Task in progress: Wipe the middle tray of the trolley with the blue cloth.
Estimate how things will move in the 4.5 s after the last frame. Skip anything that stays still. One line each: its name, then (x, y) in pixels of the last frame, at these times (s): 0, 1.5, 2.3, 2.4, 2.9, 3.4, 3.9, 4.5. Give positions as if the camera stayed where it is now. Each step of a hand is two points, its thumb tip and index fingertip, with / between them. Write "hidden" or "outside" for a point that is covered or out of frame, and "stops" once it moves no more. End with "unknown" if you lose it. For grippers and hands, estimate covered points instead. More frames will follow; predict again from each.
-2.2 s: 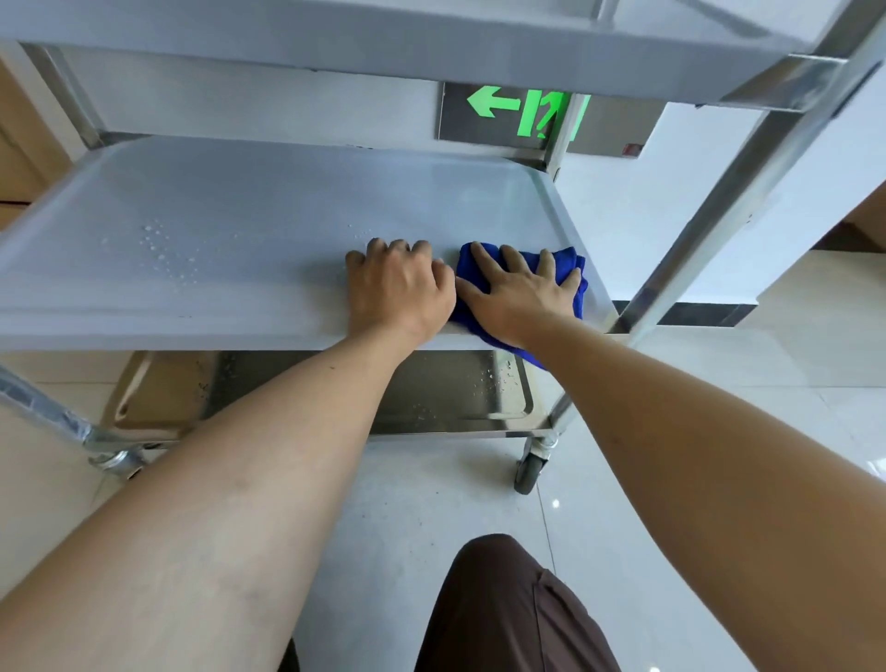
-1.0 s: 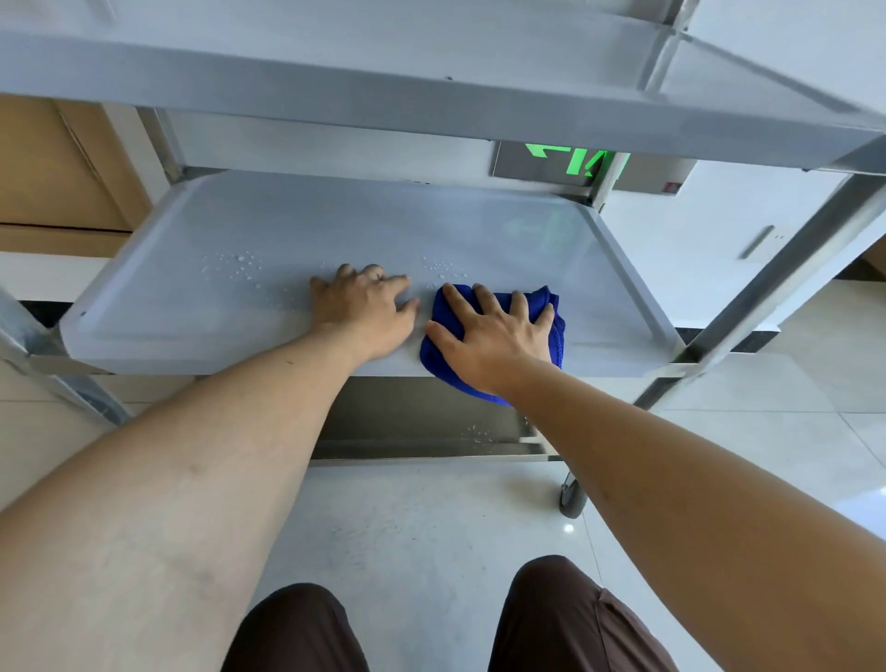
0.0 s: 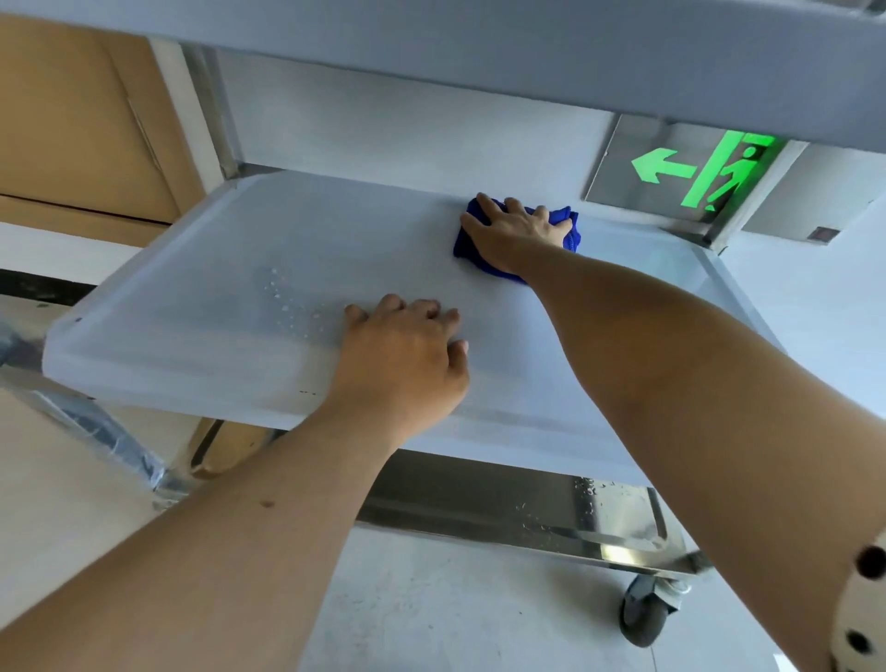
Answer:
blue cloth: (516, 238) (525, 380) (344, 380) (345, 365) (390, 255) (329, 201) (272, 239) (205, 354)
left hand: (455, 337)/(449, 315) (265, 313)/(273, 291) (248, 286)/(255, 264) (219, 277)/(220, 259) (210, 283)/(214, 273) (210, 279)/(215, 267) (131, 261)/(148, 244) (75, 222)/(125, 245)
right hand: (471, 218)/(481, 206) (459, 354)/(477, 308) (269, 352)/(304, 305) (268, 337)/(307, 292) (333, 237)/(361, 215) (274, 183)/(302, 168) (202, 221)/(219, 197) (98, 343)/(135, 291)

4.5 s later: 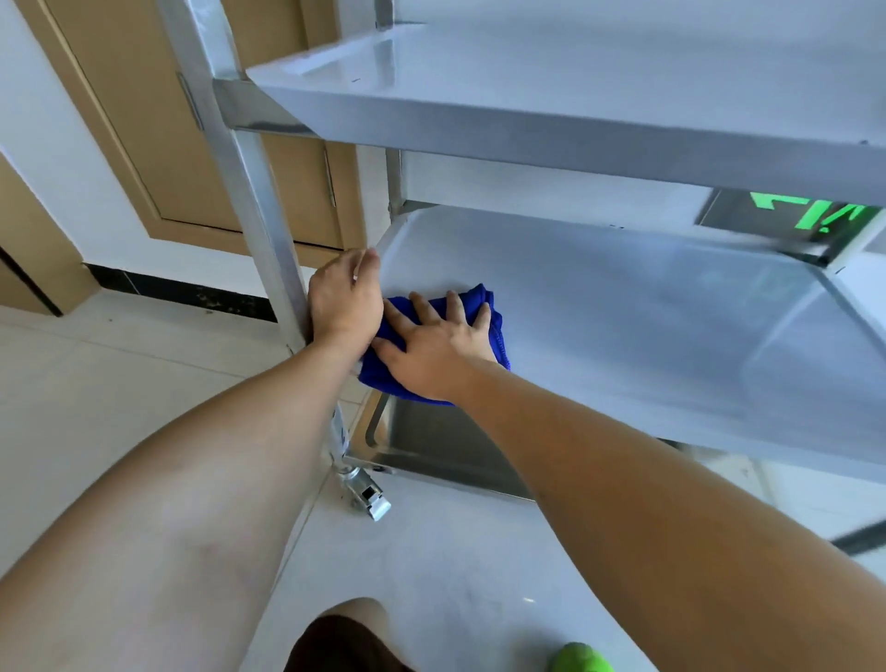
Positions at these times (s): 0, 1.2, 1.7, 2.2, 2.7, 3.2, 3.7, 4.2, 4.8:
blue cloth: (433, 344) (879, 422) (830, 349) (540, 301) (439, 271) (450, 253) (664, 280) (789, 285) (609, 244)
left hand: (370, 250)/(380, 265) (740, 354)/(719, 332) (692, 323)/(661, 323) (465, 295)/(444, 288) (394, 290)/(381, 301) (431, 280)/(401, 290) (614, 284)/(588, 284) (686, 297)/(662, 303) (543, 270)/(530, 283)
right hand: (377, 333)/(382, 298) (826, 377)/(832, 348) (778, 318)/(783, 303) (493, 288)/(501, 259) (390, 267)/(399, 240) (416, 237)/(422, 221) (631, 260)/(635, 247) (753, 264)/(755, 257) (573, 230)/(584, 228)

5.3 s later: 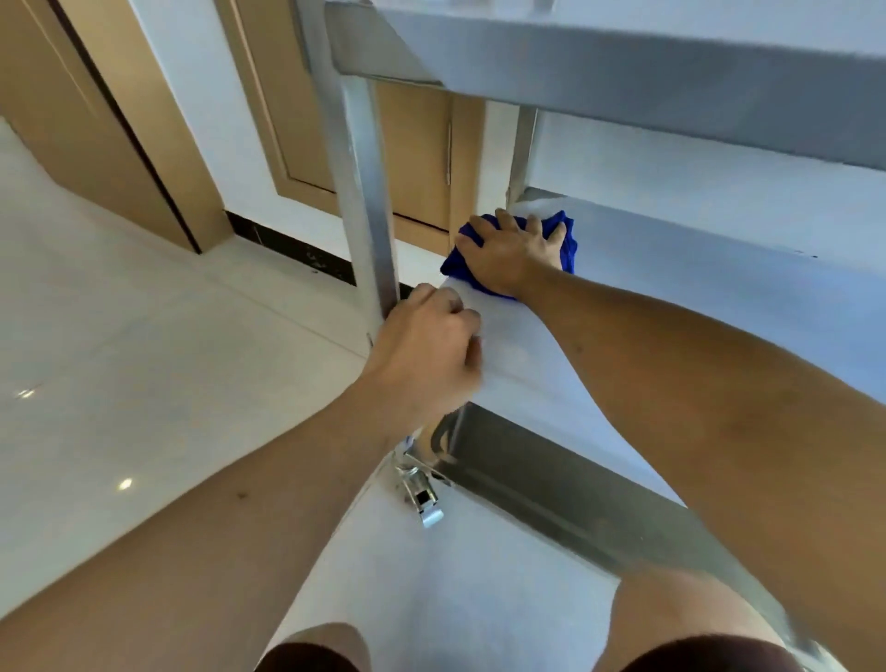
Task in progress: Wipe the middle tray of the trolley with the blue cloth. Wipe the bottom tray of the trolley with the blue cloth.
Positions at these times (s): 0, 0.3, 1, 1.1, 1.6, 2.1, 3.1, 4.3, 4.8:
blue cloth: (509, 251) (515, 291) (624, 415) (692, 440) outside outside outside outside outside
left hand: (472, 336)/(466, 341) (453, 382)/(451, 354) (511, 392)/(527, 373) (564, 396)/(585, 379) outside outside (788, 635)/(759, 611) outside outside
right hand: (464, 235)/(474, 227) (460, 272)/(483, 246) (538, 431)/(560, 352) (593, 454)/(621, 369) outside outside outside/(872, 651) outside outside

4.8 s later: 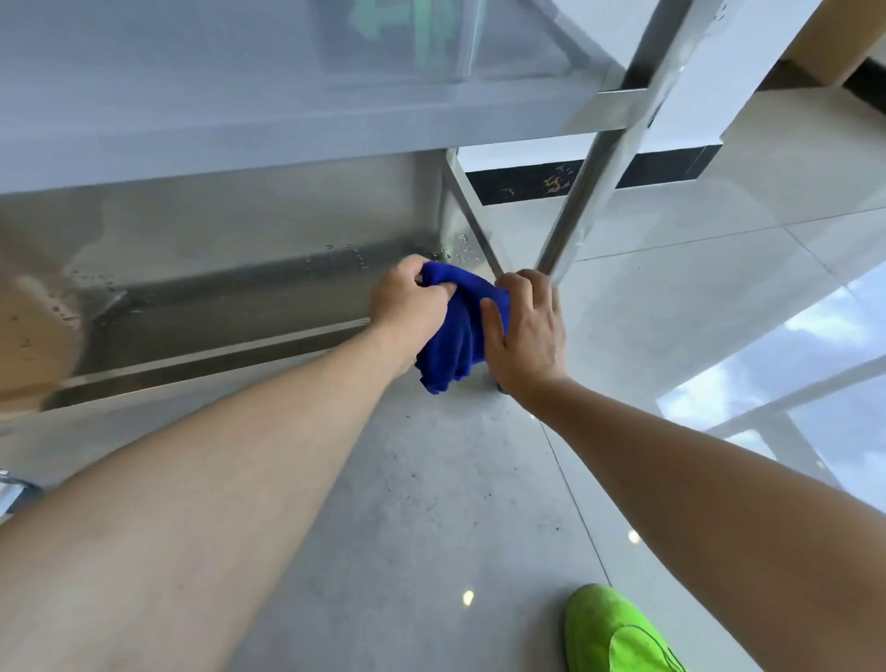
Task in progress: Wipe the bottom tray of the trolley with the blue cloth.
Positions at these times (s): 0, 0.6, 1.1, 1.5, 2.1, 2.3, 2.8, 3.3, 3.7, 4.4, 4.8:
blue cloth: (462, 321) (421, 310) (422, 262) (398, 202) (386, 185) (372, 219) (376, 290) (352, 326) (303, 313) (253, 203) (242, 193)
left hand: (448, 283)/(447, 279) (355, 276)/(350, 264) (333, 284)/(331, 279) (324, 290)/(321, 297) (331, 289)/(326, 299) (308, 287)/(302, 303) (278, 348)/(291, 321) (285, 359)/(244, 348) (165, 351)/(157, 355) (153, 328)/(145, 330) (159, 325)/(150, 335)
right hand: (494, 304)/(500, 290) (367, 306)/(410, 273) (364, 261)/(386, 222) (349, 196)/(370, 169) (337, 174)/(359, 154) (317, 215)/(339, 187) (314, 291)/(335, 246) (279, 335)/(307, 283) (220, 328)/(262, 277) (181, 201)/(224, 174) (174, 189)/(214, 164)

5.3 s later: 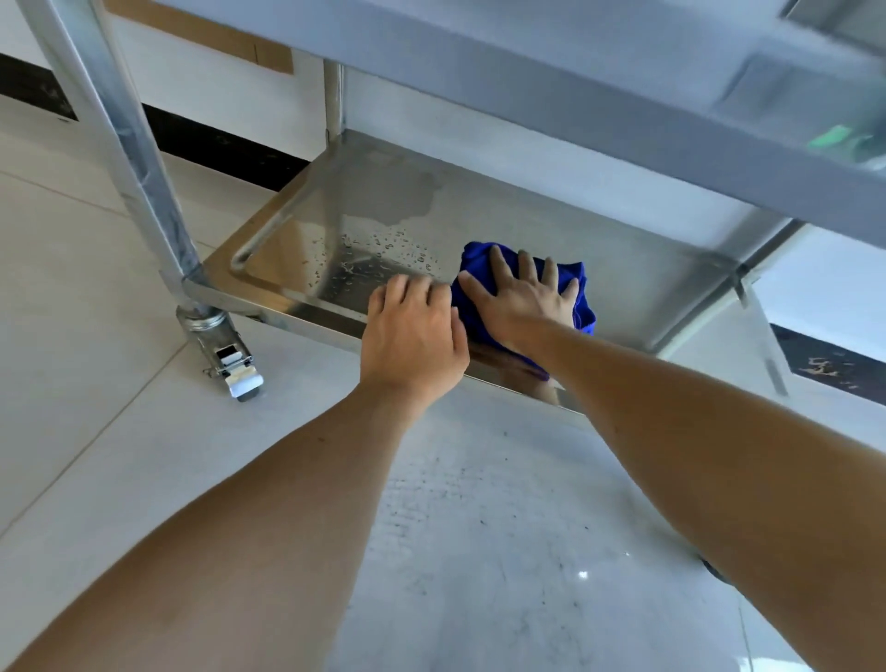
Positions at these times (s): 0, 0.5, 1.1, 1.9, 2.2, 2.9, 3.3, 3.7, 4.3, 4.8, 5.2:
blue cloth: (522, 301) (491, 352) (388, 280) (392, 184) (396, 180) (349, 218) (327, 264) (431, 302) (691, 391) (687, 346) (540, 278)
left hand: (451, 310)/(442, 305) (390, 295)/(394, 296) (269, 274)/(266, 253) (262, 276)/(270, 255) (271, 282)/(277, 261) (265, 251)/(231, 226) (201, 217)/(220, 217) (306, 223)/(308, 233) (619, 332)/(569, 301) (498, 325)/(467, 300) (407, 318)/(386, 290)
right hand: (463, 275)/(494, 250) (426, 328)/(465, 293) (307, 265)/(369, 231) (354, 157)/(384, 162) (348, 155)/(386, 147) (316, 183)/(317, 168) (227, 254)/(252, 241) (353, 293)/(389, 245) (634, 366)/(661, 333) (641, 312)/(663, 299) (491, 251)/(515, 235)

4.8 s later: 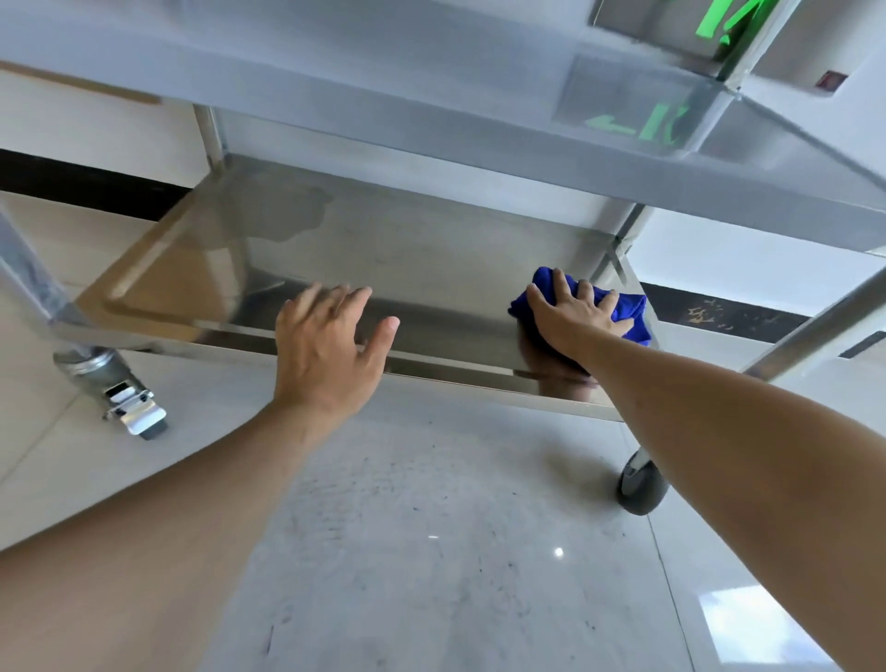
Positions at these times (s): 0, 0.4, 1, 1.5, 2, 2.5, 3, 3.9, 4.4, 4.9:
blue cloth: (579, 312) (441, 269) (252, 246) (458, 249) (586, 268) (487, 239) (281, 246) (327, 341) (585, 388) (654, 413)
left hand: (389, 316)/(363, 298) (300, 322)/(279, 299) (222, 308)/(210, 297) (375, 306)/(367, 302) (449, 288)/(427, 319) (302, 301)/(297, 316) (120, 329)/(128, 321) (223, 244)/(206, 253) (526, 305)/(495, 289) (553, 367)/(517, 343)
right hand: (533, 287)/(555, 274) (388, 249)/(413, 233) (187, 237)/(194, 209) (421, 236)/(428, 223) (557, 254)/(563, 247) (452, 223)/(464, 216) (224, 226)/(235, 209) (300, 381)/(258, 320) (542, 414)/(538, 350) (621, 432)/(619, 379)

